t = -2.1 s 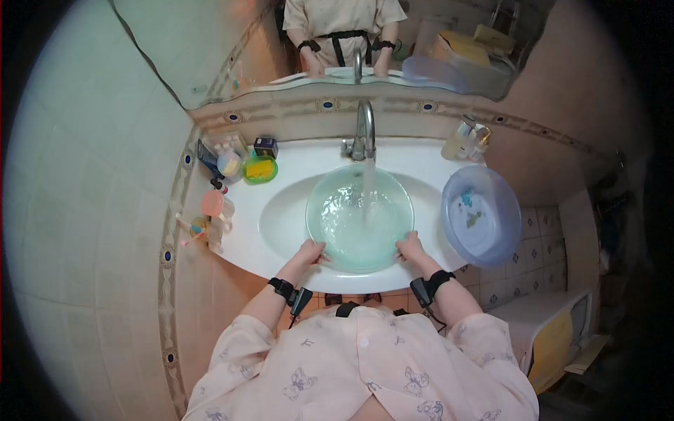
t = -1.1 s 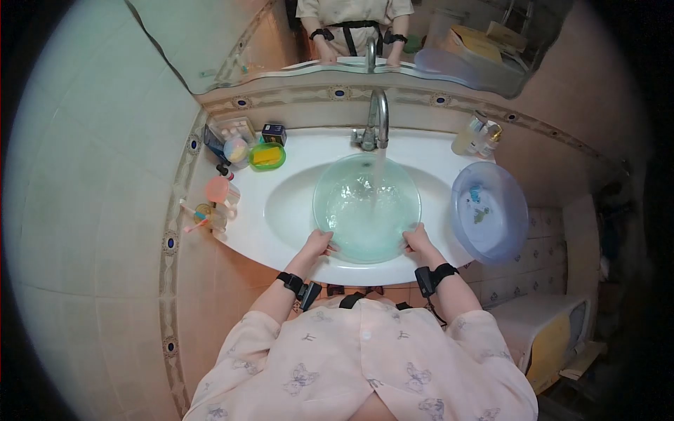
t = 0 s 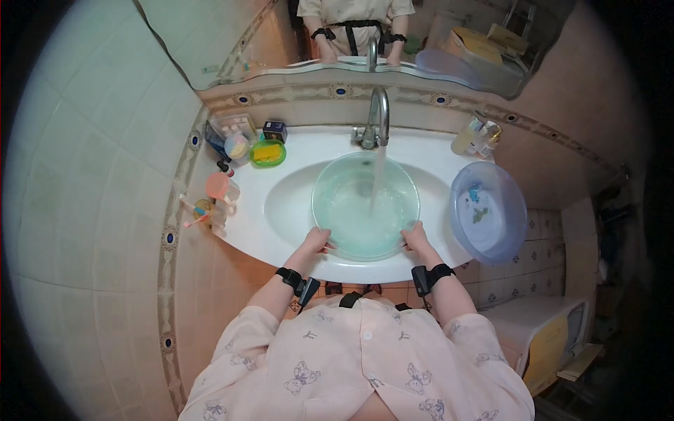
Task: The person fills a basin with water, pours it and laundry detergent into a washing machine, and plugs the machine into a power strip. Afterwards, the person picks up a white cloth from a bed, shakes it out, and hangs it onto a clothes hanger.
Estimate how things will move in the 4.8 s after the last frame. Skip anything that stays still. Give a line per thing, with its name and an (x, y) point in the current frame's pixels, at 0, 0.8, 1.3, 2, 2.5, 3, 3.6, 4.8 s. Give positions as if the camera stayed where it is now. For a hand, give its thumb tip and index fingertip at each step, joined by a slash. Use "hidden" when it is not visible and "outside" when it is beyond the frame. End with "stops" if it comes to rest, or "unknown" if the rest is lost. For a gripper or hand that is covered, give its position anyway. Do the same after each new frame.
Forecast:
left hand: (328, 231)/(330, 237) (327, 230)/(327, 237) (361, 229)/(352, 195) (353, 223)/(358, 203) (359, 244)/(363, 200) (348, 222)/(358, 202) (352, 242)/(356, 203) (345, 227)/(354, 202)
right hand: (402, 231)/(413, 224) (400, 233)/(412, 225) (378, 234)/(391, 197) (386, 217)/(385, 200) (380, 225)/(382, 198) (380, 213)/(378, 198) (378, 236)/(380, 203) (382, 225)/(379, 199)

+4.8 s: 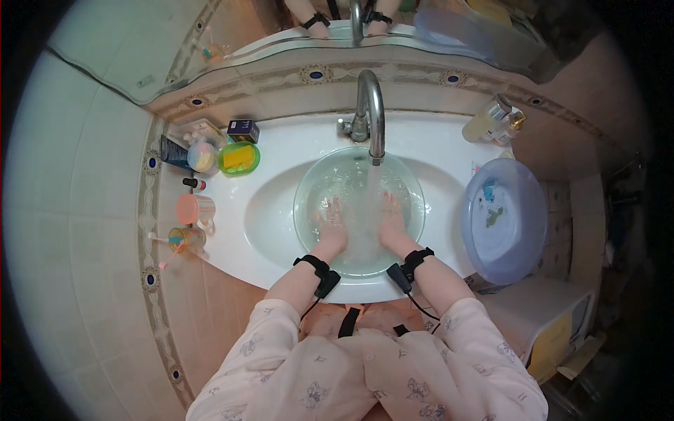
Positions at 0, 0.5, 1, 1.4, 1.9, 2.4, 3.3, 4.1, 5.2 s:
left hand: (339, 231)/(347, 202) (346, 251)/(348, 227) (343, 223)/(352, 195) (339, 248)/(349, 227) (340, 221)/(353, 194) (345, 223)/(344, 205) (350, 253)/(351, 206) stops
right hand: (381, 228)/(376, 199) (385, 247)/(381, 201) (384, 220)/(373, 194) (400, 234)/(393, 210) (370, 212)/(375, 187) (446, 243)/(437, 228) (379, 232)/(383, 199) (386, 235)/(375, 200) (383, 239)/(381, 205)

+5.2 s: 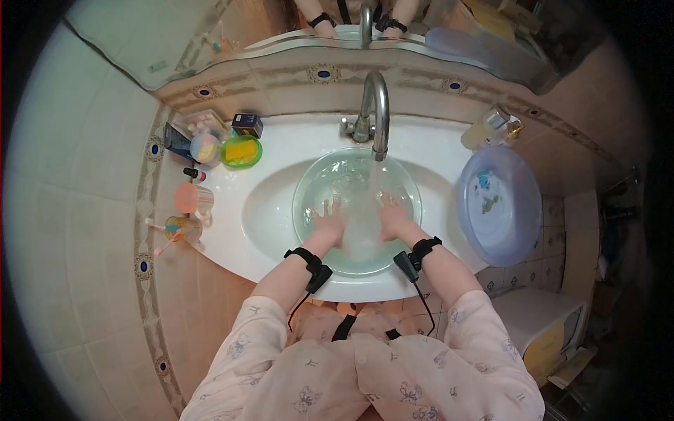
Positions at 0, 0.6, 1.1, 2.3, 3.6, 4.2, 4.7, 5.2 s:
translucent green plastic basin: (357, 210) (357, 210) (357, 210) (357, 210) (498, 334) (564, 329) (574, 310) (579, 307)
left hand: (343, 251)/(349, 207) (333, 244)/(342, 223) (329, 254)/(337, 231) (309, 212)/(292, 188) (463, 343)/(456, 335) (573, 308)/(573, 299) (596, 290)/(596, 282) (611, 295)/(606, 292)
right hand: (380, 239)/(378, 205) (383, 162)/(386, 148) (383, 149)/(382, 143) (402, 175)/(425, 153) (527, 346)/(535, 341) (563, 359)/(563, 362) (562, 342)/(558, 345) (561, 331)/(558, 330)

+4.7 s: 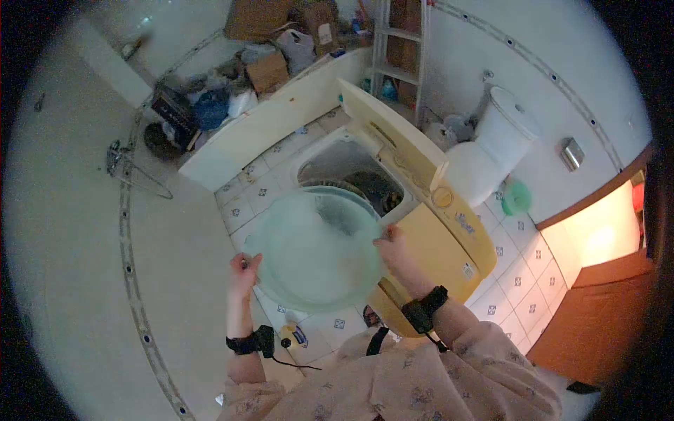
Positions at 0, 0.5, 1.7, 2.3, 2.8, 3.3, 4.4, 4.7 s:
translucent green plastic basin: (316, 248) (305, 226) (314, 369) outside outside outside stops
left hand: (260, 255)/(252, 259) (238, 191)/(243, 190) outside outside outside outside (221, 225)/(224, 225) (224, 189)/(227, 189)
right hand: (376, 240)/(382, 229) (358, 241)/(359, 239) (378, 336)/(376, 321) outside outside (356, 400)/(358, 397) (313, 250)/(319, 248) (300, 204)/(304, 204)

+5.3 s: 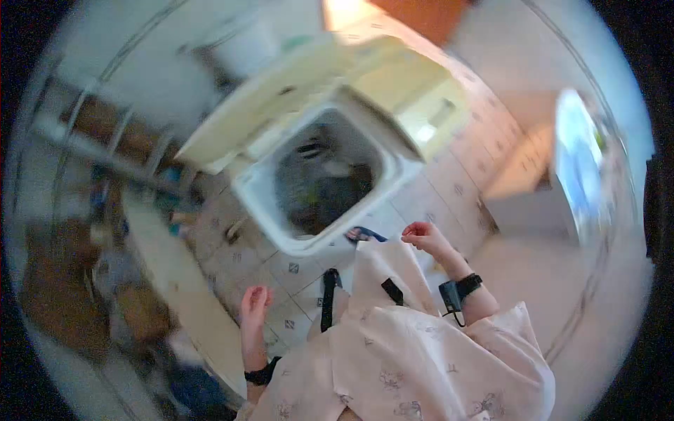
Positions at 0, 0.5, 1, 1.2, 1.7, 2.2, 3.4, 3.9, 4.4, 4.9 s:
yellow detergent bottle with dark cap: (453, 258) (453, 258) (453, 257) (453, 256) (450, 257) (490, 255) (381, 152) (373, 142) (372, 131) (370, 124)
left hand: (264, 291)/(265, 289) (363, 274)/(361, 272) (376, 273)/(374, 272) (368, 275)/(367, 274) (378, 280)/(376, 278) (336, 287)/(333, 284) (248, 245)/(249, 244) stops
right hand: (403, 243)/(404, 240) (433, 298)/(432, 300) (442, 259)/(445, 264) (443, 257)/(446, 262) (444, 265)/(446, 264) (492, 282)/(495, 262) (398, 184)/(412, 153) (391, 173)/(407, 139) (389, 160)/(400, 125) (386, 150)/(396, 117)

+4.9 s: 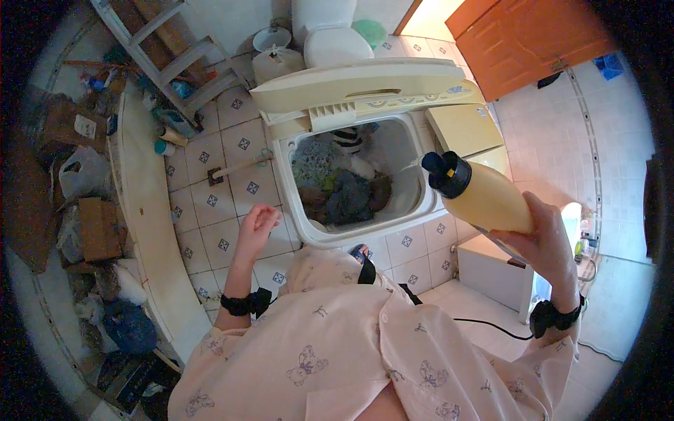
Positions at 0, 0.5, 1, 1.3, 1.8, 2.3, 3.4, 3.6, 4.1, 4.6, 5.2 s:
yellow detergent bottle with dark cap: (483, 196) (484, 198) (451, 213) (442, 225) (483, 272) (461, 296) (430, 284) stops
pale yellow washing machine lid: (356, 85) (356, 85) (356, 85) (356, 85) (356, 85) (356, 85) (356, 85) (356, 85) (356, 85) (358, 85) (384, 181)
left hand: (275, 213)/(273, 212) (275, 214)/(274, 213) (282, 214)/(280, 211) (298, 213)/(296, 211) (371, 216)/(369, 213) (437, 270)/(432, 266) (397, 260)/(395, 256) (402, 262)/(398, 259) (373, 224)/(371, 218) (357, 127)/(362, 100) (381, 227)/(374, 213)
right hand: (498, 233)/(511, 211) (497, 232)/(509, 212) (464, 238)/(471, 213) (445, 258)/(453, 238) (468, 287)/(477, 274) (454, 296)/(452, 296) (410, 277)/(409, 277) (427, 280)/(424, 278) (471, 279)/(470, 277) (465, 291)/(465, 288) (465, 289)/(465, 286)

